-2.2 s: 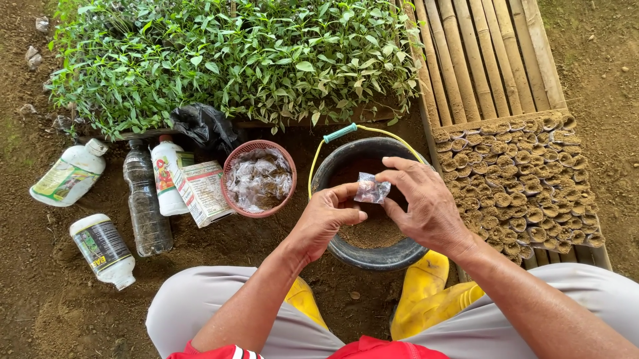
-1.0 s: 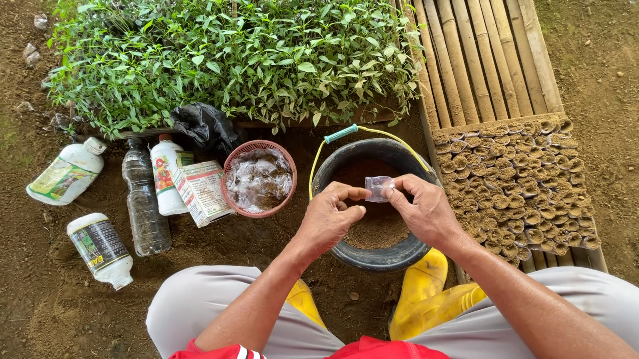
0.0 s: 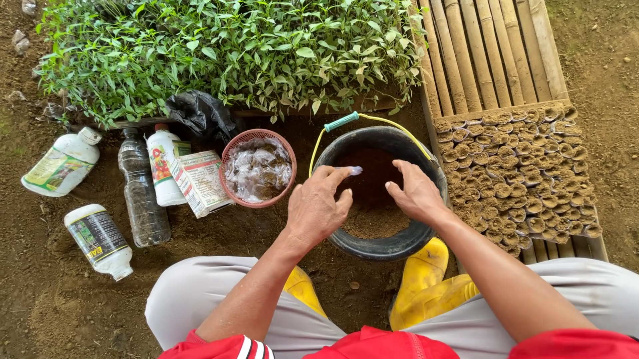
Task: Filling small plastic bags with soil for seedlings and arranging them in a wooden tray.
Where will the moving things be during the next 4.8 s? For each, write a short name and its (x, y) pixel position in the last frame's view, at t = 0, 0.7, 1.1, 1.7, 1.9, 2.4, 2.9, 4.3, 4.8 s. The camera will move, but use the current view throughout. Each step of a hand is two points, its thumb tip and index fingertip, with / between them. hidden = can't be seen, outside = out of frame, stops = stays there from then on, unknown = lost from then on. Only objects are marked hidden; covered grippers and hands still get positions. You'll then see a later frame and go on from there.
small clear plastic seedling bag: (353, 171) (339, 173) (352, 185) (355, 179) (355, 180) (356, 181) (354, 176) stops
left hand: (349, 193)/(352, 174) (339, 198)/(342, 176) (344, 205)/(351, 191) (351, 211)/(358, 198) (352, 210)/(357, 199) (347, 204)/(352, 191) (340, 191)/(340, 158) (362, 189)/(363, 170) (360, 193)/(361, 175)
right hand: (392, 185)/(396, 163) (357, 190)/(353, 191) (398, 142)/(381, 153) (383, 141)/(381, 168) (379, 147)/(385, 174) (378, 182)/(360, 160) (356, 190)/(350, 181) (389, 164)/(373, 160) (351, 193)/(353, 201)

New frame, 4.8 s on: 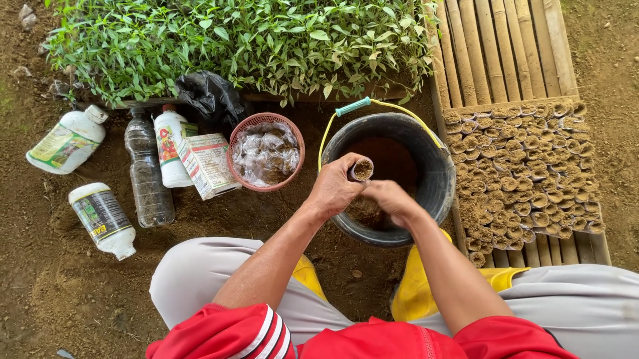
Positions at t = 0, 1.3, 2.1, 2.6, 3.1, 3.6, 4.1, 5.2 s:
small clear plastic seedling bag: (361, 170) (375, 180) (353, 158) (371, 176) (402, 184) outside (542, 269) (527, 246)
left hand: (371, 185)/(372, 167) (383, 199)/(384, 178) (367, 175)/(368, 156) (372, 194)/(379, 154) (382, 211)/(387, 164) (376, 202)/(374, 165) (371, 204)/(366, 169) (371, 212)/(362, 182)
right hand: (359, 186)/(360, 194) (420, 119)/(408, 151) (385, 171)/(350, 150) (378, 193)/(374, 166) (404, 200)/(409, 184) outside (544, 277)/(536, 272) (530, 257)/(546, 250)

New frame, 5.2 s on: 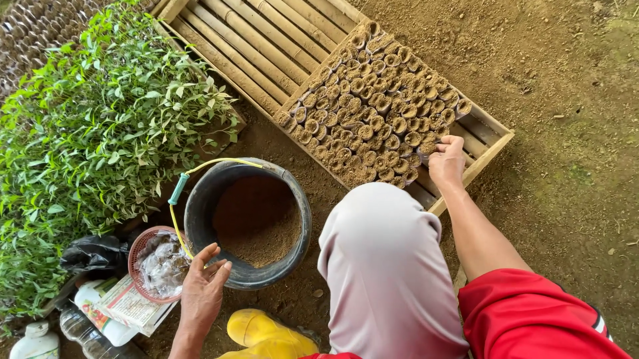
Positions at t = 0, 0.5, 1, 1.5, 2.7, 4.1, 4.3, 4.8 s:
small clear plastic seedling bag: hidden hidden hidden hidden (220, 225) (204, 232) stops
left hand: (229, 268)/(215, 247) (213, 255)/(216, 254) (182, 261)/(189, 260) (181, 248)/(190, 251) (220, 234)/(224, 229) (220, 236)/(212, 218) (224, 241)/(222, 222) (230, 237)/(224, 230)
right hand: (437, 159)/(445, 141) (457, 95)/(452, 85) (359, 139)/(341, 117) (333, 155)/(318, 132) (242, 213)/(242, 218) (242, 222)/(246, 220) (245, 223)/(252, 223) (249, 224)/(254, 223)

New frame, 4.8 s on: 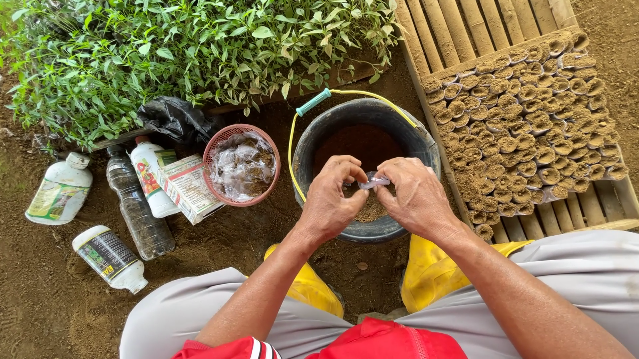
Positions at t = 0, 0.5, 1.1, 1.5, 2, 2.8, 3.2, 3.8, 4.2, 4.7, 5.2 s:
small clear plastic seedling bag: (373, 182) (373, 191) (367, 179) (369, 180) (371, 181) (338, 157) (333, 160) (354, 179) (350, 175) (348, 172) (341, 169)
left hand: (365, 192)/(364, 182) (361, 196)/(362, 197) (349, 181)/(349, 172) (352, 187)/(362, 178) (363, 191)/(371, 174) (341, 185)/(343, 159) (334, 188)/(336, 164) (346, 201)/(351, 184) (342, 199)/(351, 186) (342, 196)/(349, 183) (336, 192)/(342, 174)
right hand: (378, 187)/(382, 188) (376, 193)/(382, 193) (381, 179)/(378, 189) (379, 180)/(380, 186) (382, 175)/(380, 177) (341, 195)/(365, 194) (357, 162)/(355, 168) (368, 118)/(360, 143) (358, 130)/(358, 159) (340, 152)/(329, 158) (364, 179)/(340, 156)

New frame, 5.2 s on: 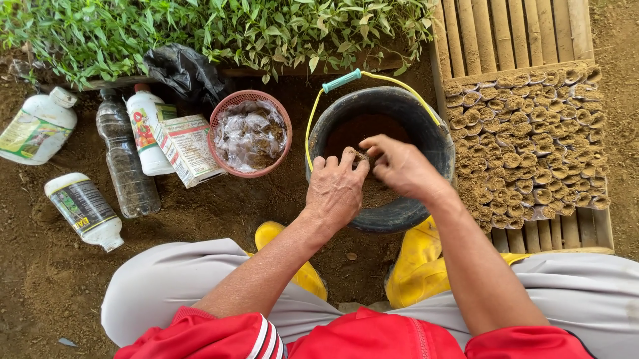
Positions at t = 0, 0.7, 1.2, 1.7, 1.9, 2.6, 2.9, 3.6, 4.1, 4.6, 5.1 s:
small clear plastic seedling bag: (360, 159) (362, 160) (358, 158) (357, 158) (358, 157) (361, 158) (372, 170) (368, 169) (360, 155) (359, 158) (351, 155)
left hand: (350, 180)/(358, 164) (372, 180)/(367, 151) (369, 178)/(370, 151) (368, 176)/(371, 153) (367, 173)/(369, 152) (368, 175)/(371, 155) (379, 188)/(384, 168) (382, 185)/(380, 172) (370, 174)/(371, 150) (371, 177)/(373, 152) (361, 175)/(363, 138)
right hand: (383, 172)/(363, 145) (365, 173)/(362, 159) (399, 158)/(365, 149) (404, 151)/(365, 155) (397, 156)/(391, 147) (394, 136)/(390, 153) (418, 100)/(405, 139) (387, 125)/(367, 159) (397, 152)/(367, 156) (398, 152)/(363, 160) (371, 174)/(354, 136)

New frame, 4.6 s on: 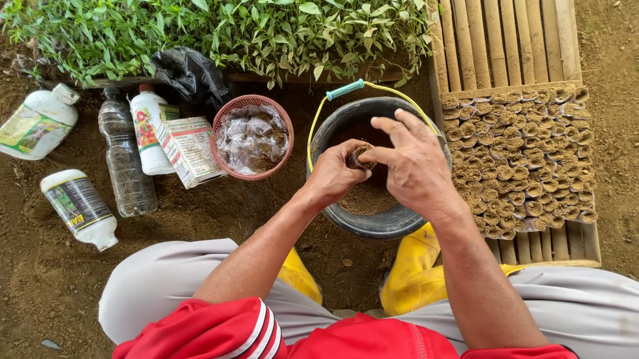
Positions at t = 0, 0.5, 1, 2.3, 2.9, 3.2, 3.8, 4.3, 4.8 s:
small clear plastic seedling bag: (360, 158) (353, 154) (483, 93) (575, 232) (574, 235) (566, 222) hidden hidden hidden
small clear plastic seedling bag: hidden hidden hidden hidden hidden hidden hidden (377, 161) (398, 153)
left hand: (372, 176)/(375, 153) (363, 174)/(365, 138) (367, 179)/(365, 142) (375, 207)/(376, 172) (381, 207)/(382, 173) (382, 201)/(378, 172) (370, 166)/(364, 148) (365, 163)/(361, 143) (378, 160)/(378, 158)
right hand: (400, 153)/(366, 159) (373, 174)/(358, 136) (497, 104)/(489, 102) (576, 232)/(573, 232) (578, 240)/(569, 240) (565, 238)/(555, 245) (557, 149)/(542, 134) (380, 168)/(382, 158) (417, 160)/(409, 160)

